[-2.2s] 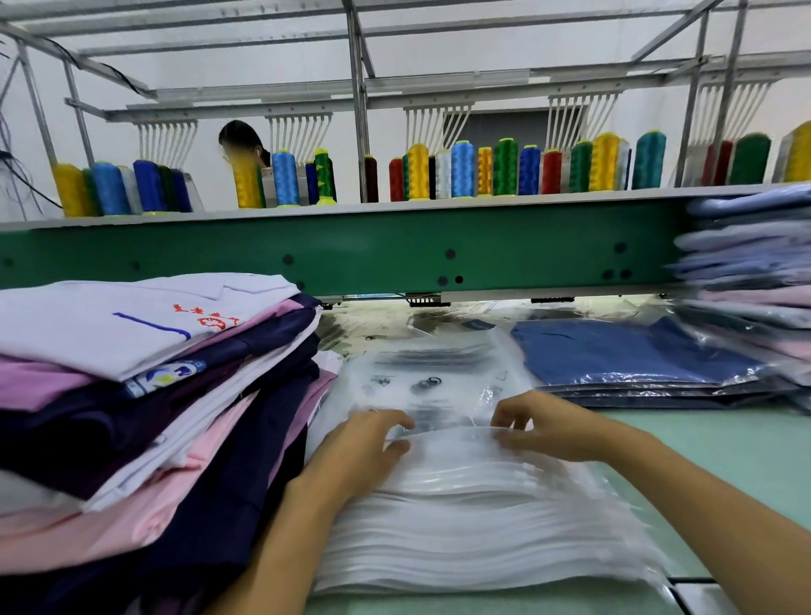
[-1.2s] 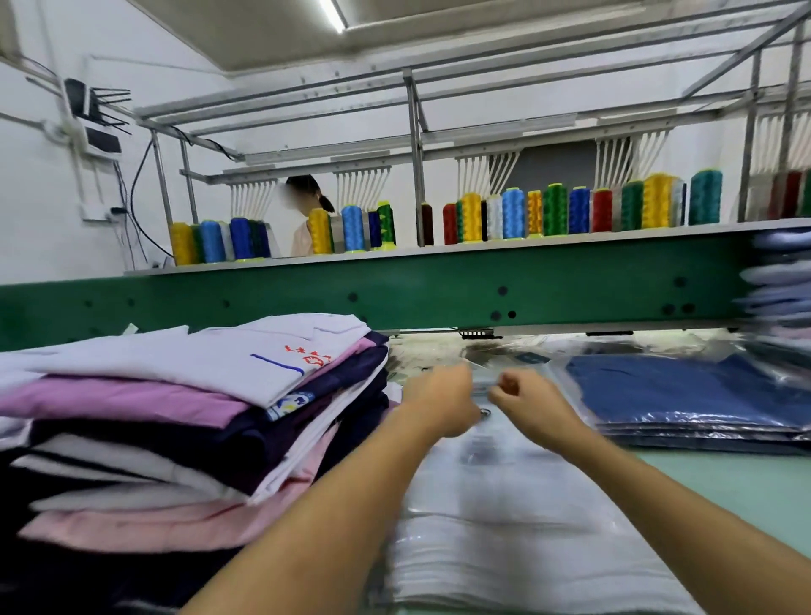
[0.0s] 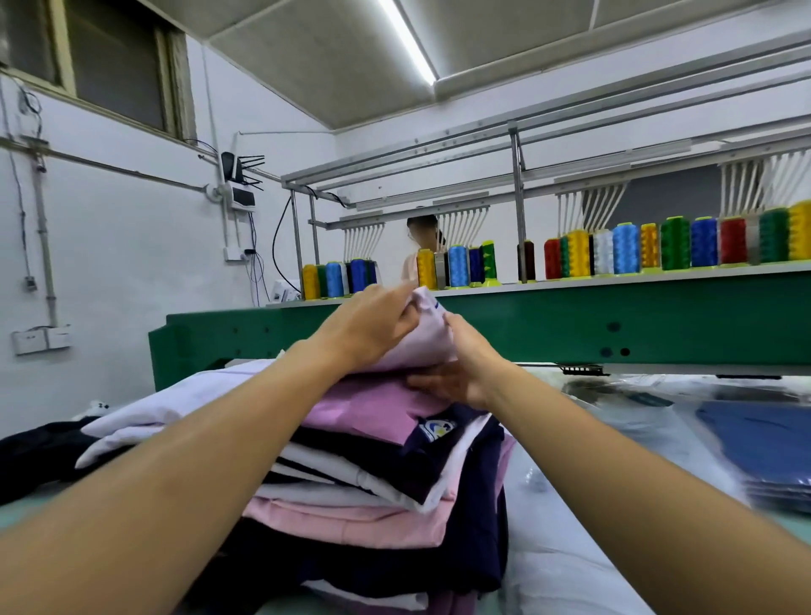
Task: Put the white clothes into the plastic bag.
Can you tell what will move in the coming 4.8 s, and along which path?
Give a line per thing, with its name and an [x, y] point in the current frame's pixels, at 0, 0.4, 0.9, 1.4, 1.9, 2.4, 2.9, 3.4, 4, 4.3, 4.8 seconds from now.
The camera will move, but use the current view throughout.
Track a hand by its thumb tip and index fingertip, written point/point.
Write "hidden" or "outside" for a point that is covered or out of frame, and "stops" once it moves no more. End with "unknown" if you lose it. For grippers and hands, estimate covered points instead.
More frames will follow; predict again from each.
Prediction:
white embroidered shirt: [412, 340] [418, 361] [414, 378] [439, 377] [555, 364] [675, 417] [680, 415] [676, 421] [686, 456] [683, 470] [685, 449]
clear plastic zip bag: [621, 463] [621, 463] [621, 463] [621, 463] [621, 463] [621, 463] [629, 466] [646, 458] [643, 427] [638, 421] [646, 436]
left hand: [418, 310]/[409, 310] [358, 378]/[372, 355] [390, 349]/[349, 354] [442, 324]/[435, 314] [606, 361]/[612, 346] [608, 514]/[599, 486] [597, 487]/[630, 496] [617, 435]/[605, 406] [584, 397]/[605, 374] [617, 423]/[660, 414] [634, 421]/[630, 408]

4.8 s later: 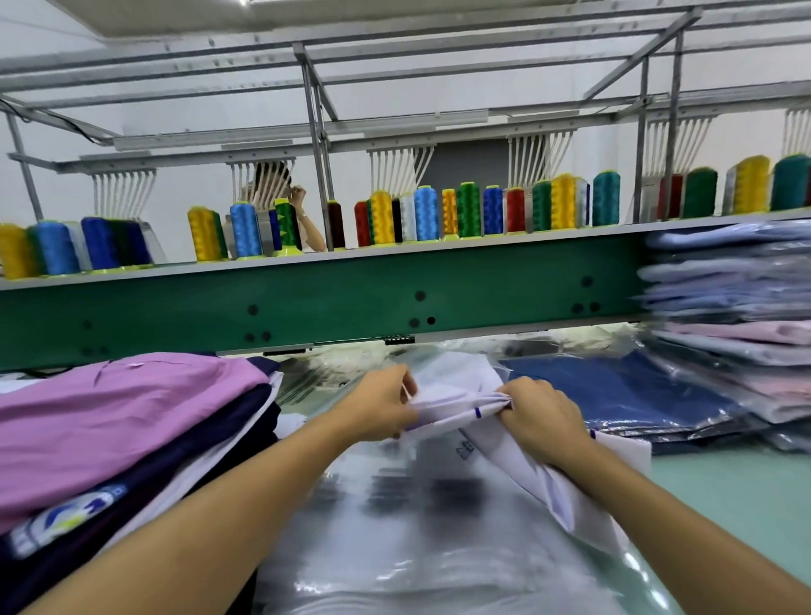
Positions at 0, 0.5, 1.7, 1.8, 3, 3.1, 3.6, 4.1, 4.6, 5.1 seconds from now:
white embroidered shirt: [475, 412] [492, 455] [422, 449] [421, 452] [416, 455] [414, 455] [400, 468] [407, 472] [421, 468] [428, 471]
clear plastic zip bag: [412, 437] [411, 419] [387, 442] [389, 448] [407, 469] [407, 469] [391, 493] [398, 501] [415, 472] [421, 462]
left hand: [417, 407]/[414, 392] [451, 363]/[443, 377] [352, 488]/[379, 424] [347, 489]/[372, 425] [340, 510]/[356, 497] [327, 510]/[348, 500] [304, 544]/[312, 546] [295, 542]/[309, 555] [381, 426]/[378, 406] [400, 413]/[386, 398]
right hand: [510, 409]/[512, 418] [458, 409]/[450, 409] [386, 395]/[409, 409] [401, 404]/[425, 400] [494, 536]/[512, 498] [495, 532]/[514, 508] [545, 511]/[529, 525] [517, 506]/[520, 534] [439, 420]/[442, 394] [409, 413]/[426, 390]

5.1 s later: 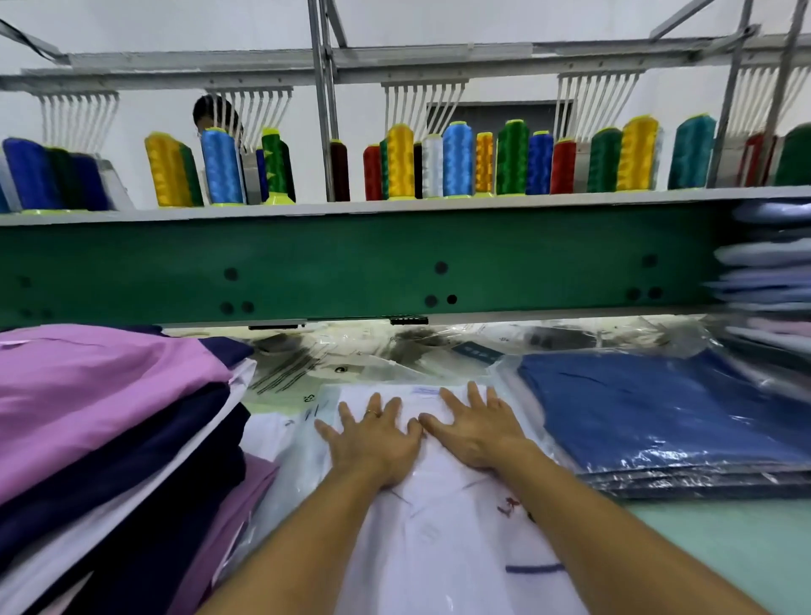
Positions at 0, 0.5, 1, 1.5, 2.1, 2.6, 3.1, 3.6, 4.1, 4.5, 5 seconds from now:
white embroidered shirt: [446, 495] [444, 492] [427, 501] [425, 516] [448, 556] [457, 567] [454, 552] [424, 540] [435, 524] [442, 524] [431, 503]
clear plastic zip bag: [446, 497] [444, 500] [427, 509] [425, 529] [455, 564] [464, 575] [459, 560] [424, 545] [441, 524] [447, 525] [431, 503]
left hand: [413, 418]/[394, 395] [389, 440]/[372, 420] [398, 554]/[369, 516] [362, 586]/[292, 539] [333, 586]/[328, 536] [343, 589]/[350, 540] [319, 568]/[318, 538] [261, 537]/[235, 546] [258, 529]/[239, 558] [238, 526]/[224, 576] [449, 500]/[406, 505]
right hand: [424, 418]/[445, 387] [498, 421]/[501, 395] [419, 567]/[422, 501] [489, 586]/[499, 503] outside outside outside outside [638, 545]/[668, 542] [646, 532]/[685, 537] [602, 591]/[636, 588]

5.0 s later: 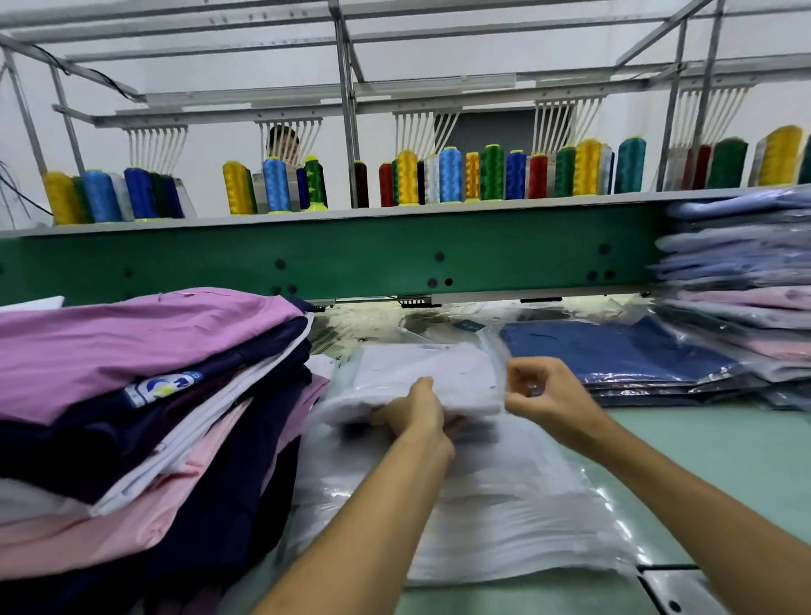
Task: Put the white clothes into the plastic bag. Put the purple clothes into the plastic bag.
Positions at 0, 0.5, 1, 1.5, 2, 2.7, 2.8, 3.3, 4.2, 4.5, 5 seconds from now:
white embroidered shirt: [424, 378] [403, 318] [439, 230] [512, 285] [583, 347] [591, 350] [591, 351] [589, 349] [598, 345] stops
clear plastic zip bag: [424, 378] [403, 318] [436, 233] [510, 287] [581, 348] [588, 350] [588, 352] [586, 350] [595, 346] stops
clear plastic zip bag: [437, 450] [437, 450] [437, 450] [437, 450] [437, 450] [437, 450] [437, 450] [437, 450] [437, 450] [413, 414] [415, 414]
left hand: [435, 380]/[412, 392] [385, 311]/[366, 282] [410, 210]/[410, 194] [457, 259]/[455, 242] [509, 337]/[504, 331] [588, 330]/[551, 321] [588, 333]/[551, 324] [563, 342]/[550, 330] [453, 402]/[449, 398] [449, 453]/[417, 422] [413, 415]/[414, 422]
right hand: [508, 405]/[527, 405] [515, 340]/[517, 349] [482, 315]/[472, 335] [591, 311]/[604, 301] [675, 329]/[671, 315] [598, 322]/[617, 314] [596, 324]/[617, 316] [618, 334]/[625, 330] [472, 389]/[475, 386] [468, 440]/[475, 437] [486, 414]/[484, 404]

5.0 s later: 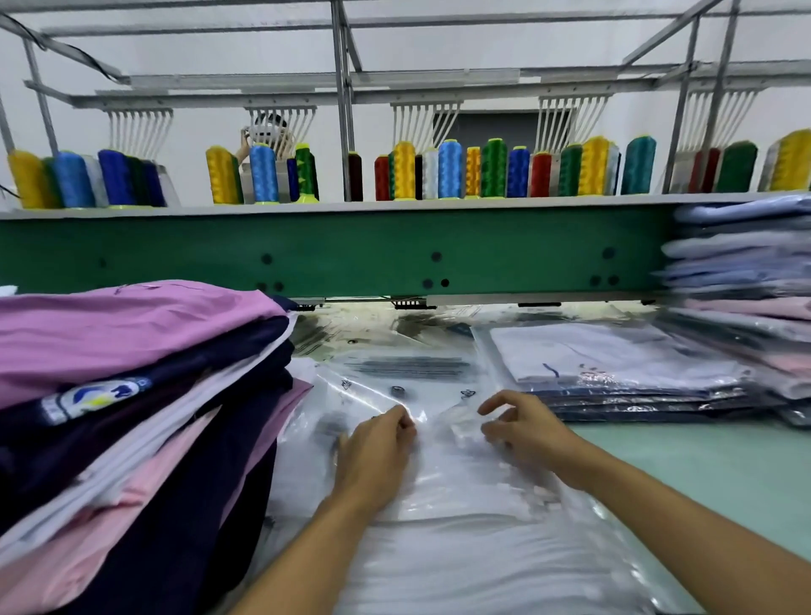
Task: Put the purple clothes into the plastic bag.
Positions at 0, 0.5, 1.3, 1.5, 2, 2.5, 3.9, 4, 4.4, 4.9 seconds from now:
clear plastic zip bag: [405, 425] [403, 418] [411, 406] [411, 409] [402, 410] [404, 411] [431, 405] [429, 409] [424, 415] [422, 415]
left hand: [403, 429]/[404, 436] [488, 458]/[475, 437] [451, 449]/[452, 411] [451, 448]/[453, 415] [501, 434]/[500, 416] [487, 428]/[482, 421] [379, 420]/[370, 405] [391, 423]/[379, 425] [400, 414]/[379, 430] [369, 397]/[382, 393]
right hand: [483, 429]/[481, 417] [498, 425]/[490, 416] [526, 406]/[507, 367] [521, 413]/[511, 388] [480, 413]/[488, 377] [489, 409]/[484, 388] [562, 393]/[551, 386] [549, 402]/[535, 400] [485, 428]/[505, 434] [506, 405]/[450, 388]

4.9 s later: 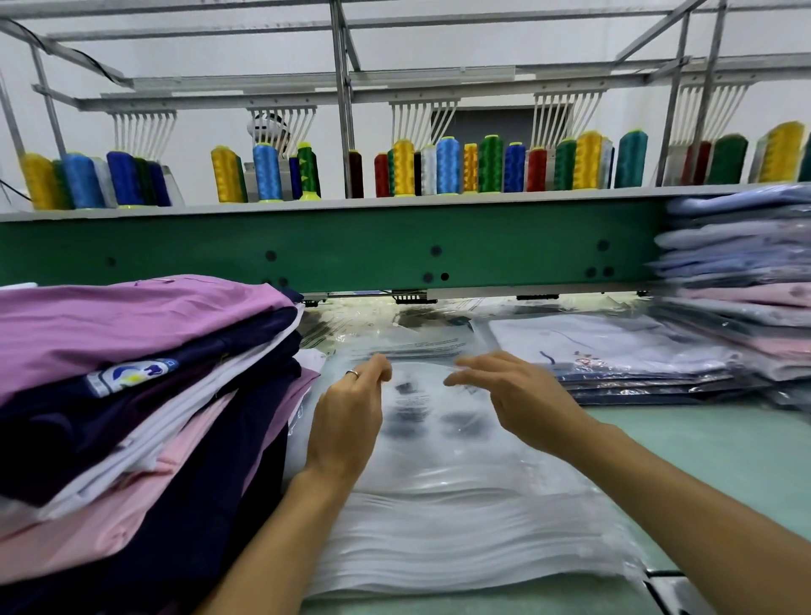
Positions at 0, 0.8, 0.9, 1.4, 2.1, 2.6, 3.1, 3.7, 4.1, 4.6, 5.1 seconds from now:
clear plastic zip bag: [424, 399] [424, 390] [425, 398] [417, 401] [397, 389] stops
light purple shirt: [120, 323] [120, 323] [120, 323] [120, 323] [120, 323] [133, 333] [126, 351] [163, 340] [185, 336] [242, 331] [417, 314]
left hand: [374, 382]/[387, 377] [332, 400]/[354, 355] [341, 406]/[367, 352] [415, 450]/[409, 435] [319, 316]/[318, 297] [133, 281]/[107, 288] [40, 284]/outside [20, 284]/outside [105, 222]/[89, 236] [191, 237]/[185, 237] [390, 260]/[368, 247]
right hand: [503, 388]/[450, 372] [526, 380]/[501, 383] [517, 385]/[495, 376] [464, 442]/[466, 434] [381, 355]/[364, 356] [193, 281]/[197, 292] [133, 274]/[165, 280] [208, 279]/[225, 262] [193, 281]/[180, 270] [204, 266]/[201, 268] [388, 259]/[388, 256]

